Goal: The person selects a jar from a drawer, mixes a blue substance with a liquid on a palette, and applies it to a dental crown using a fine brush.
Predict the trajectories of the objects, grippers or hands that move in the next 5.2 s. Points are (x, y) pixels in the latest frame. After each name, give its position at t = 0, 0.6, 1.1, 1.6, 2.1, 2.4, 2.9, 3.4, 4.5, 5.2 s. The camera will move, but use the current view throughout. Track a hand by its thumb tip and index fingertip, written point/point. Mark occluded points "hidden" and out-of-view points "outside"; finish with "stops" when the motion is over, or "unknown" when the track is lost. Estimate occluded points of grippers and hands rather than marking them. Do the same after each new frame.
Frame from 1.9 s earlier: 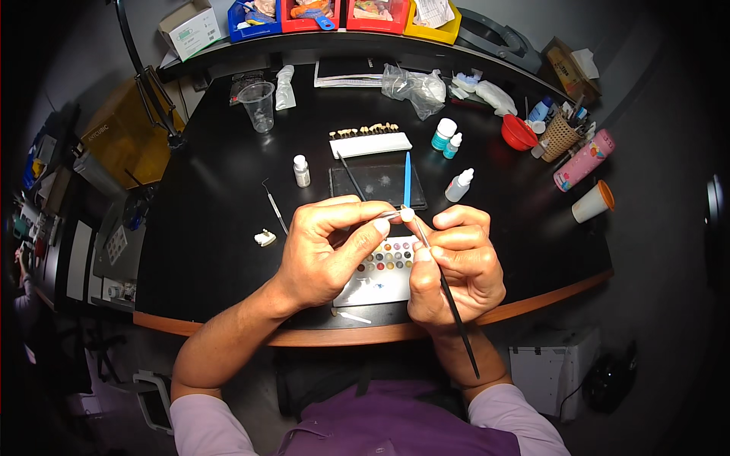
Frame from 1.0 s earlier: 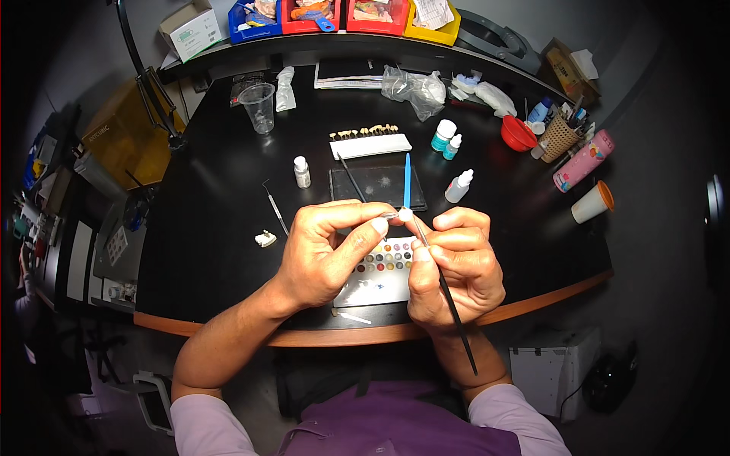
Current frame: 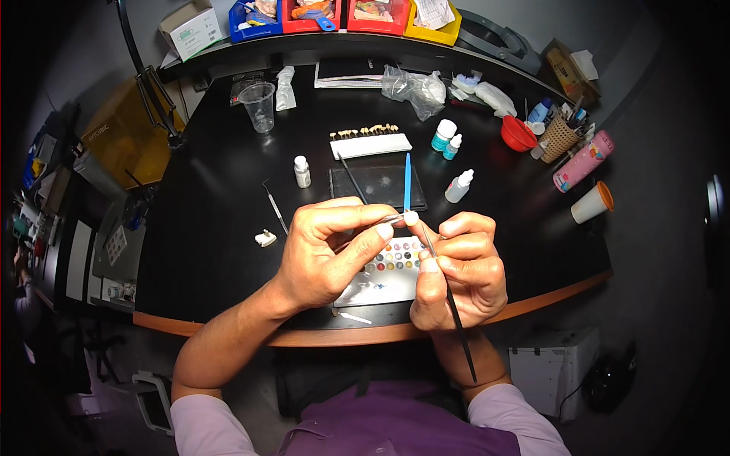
fine black-handled brush: (451, 300) (449, 296) (450, 296) (450, 298) (426, 306) (451, 310) (494, 261) (484, 293) (491, 294) (490, 295)
white dental crown: (411, 218) (411, 217) (410, 217) (410, 218) (411, 209) (407, 208) (394, 195) (397, 195) (404, 201) (406, 200)
metal tweezers: (387, 221) (387, 220) (386, 220) (386, 222) (384, 213) (382, 213) (373, 202) (376, 199) (382, 204) (383, 203)
left hand: (386, 232)/(400, 217) (385, 233)/(401, 216) (385, 233)/(402, 217) (386, 231)/(400, 217) (380, 224)/(398, 208) (381, 224)/(399, 208) (372, 214)/(386, 195) (373, 212)/(385, 197) (379, 218)/(389, 201) (379, 217)/(391, 197)
right hand: (416, 254)/(441, 256) (416, 251)/(439, 255) (418, 248)/(439, 252) (415, 253)/(437, 256) (392, 278)/(398, 282) (406, 273)/(421, 272) (469, 238)/(482, 234) (448, 288)/(448, 283) (455, 288)/(454, 285) (456, 290)/(455, 288)

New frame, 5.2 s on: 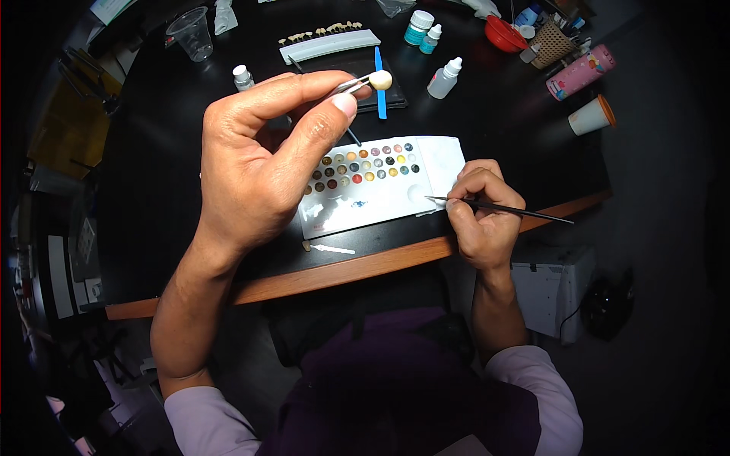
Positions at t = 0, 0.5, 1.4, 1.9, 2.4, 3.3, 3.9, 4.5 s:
fine black-handled brush: (498, 207) (495, 207) (516, 201) (481, 160) (465, 217) stops
white dental crown: (381, 80) (381, 81) (385, 85) (384, 97) (384, 108) stops
metal tweezers: (348, 88) (350, 88) (358, 94) (358, 102) (356, 112) stops
left hand: (343, 106)/(358, 80) (346, 107)/(358, 87) (349, 99)/(377, 89) (338, 110)/(378, 99) (339, 126)/(375, 114) (338, 130)/(371, 117) (347, 131)/(375, 114) (351, 130)/(376, 113)
right hand: (455, 203)/(454, 199) (450, 203)/(449, 199) (481, 183)/(491, 177) (436, 140)/(467, 127) (407, 158)/(443, 158) (402, 155)/(440, 155) stops

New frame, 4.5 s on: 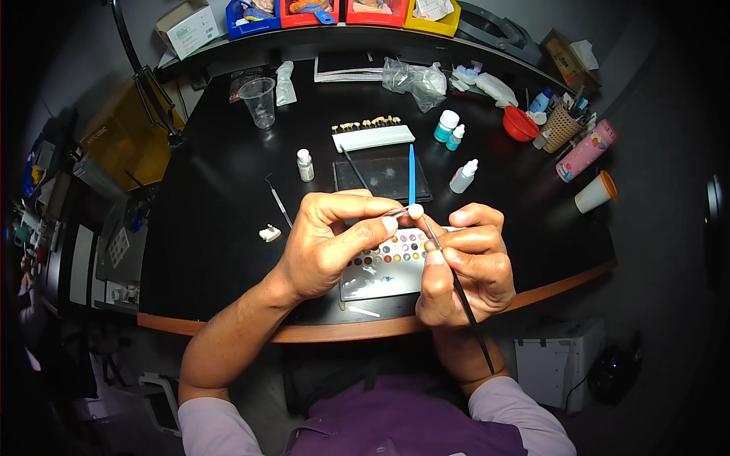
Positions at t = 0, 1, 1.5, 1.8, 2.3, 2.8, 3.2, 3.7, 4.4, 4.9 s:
fine black-handled brush: (461, 293) (472, 286) (473, 284) (466, 280) (461, 283) (462, 287) (463, 286) (463, 285) (461, 290) (458, 291)
right hand: (423, 249)/(445, 251) (435, 250)/(454, 252) (439, 248)/(459, 247) (428, 238)/(450, 241) (423, 239)/(446, 245) (425, 240)/(445, 245) (427, 239)/(446, 245) (428, 239)/(447, 244) (425, 242)/(444, 247) (422, 245)/(442, 247)

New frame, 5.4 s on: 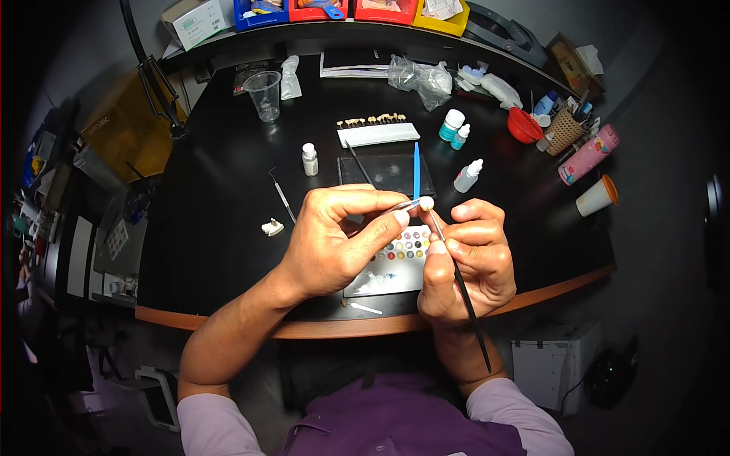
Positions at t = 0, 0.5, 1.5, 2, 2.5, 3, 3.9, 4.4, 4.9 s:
right hand: (428, 240)/(448, 244) (437, 244)/(455, 247) (444, 244)/(456, 247) (430, 241)/(450, 246) stops

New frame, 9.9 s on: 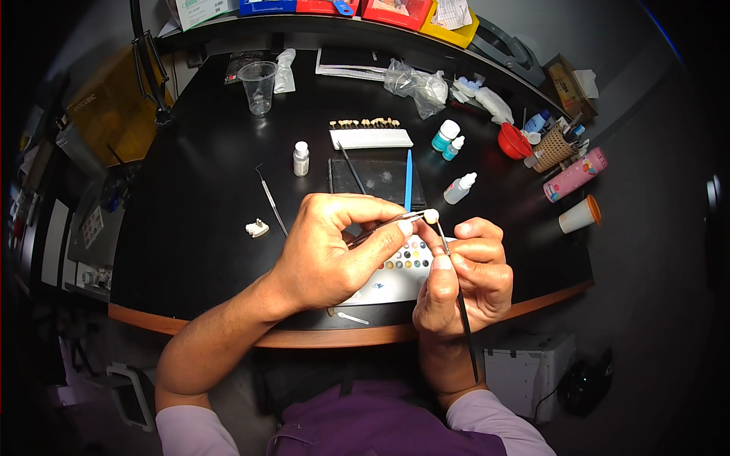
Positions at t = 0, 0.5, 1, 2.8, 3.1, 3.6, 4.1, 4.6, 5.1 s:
white dental crown: (431, 215) (431, 216) (418, 225) (424, 217) (422, 216) (422, 215) (420, 215) (423, 221) (425, 220)
right hand: (431, 254)/(452, 259) (437, 257)/(458, 260) (418, 265)/(445, 269) (433, 260)/(451, 264) (425, 254)/(449, 259) (421, 255)/(447, 259) (418, 257)/(442, 259) (424, 261)/(449, 264) (423, 259)/(447, 262)

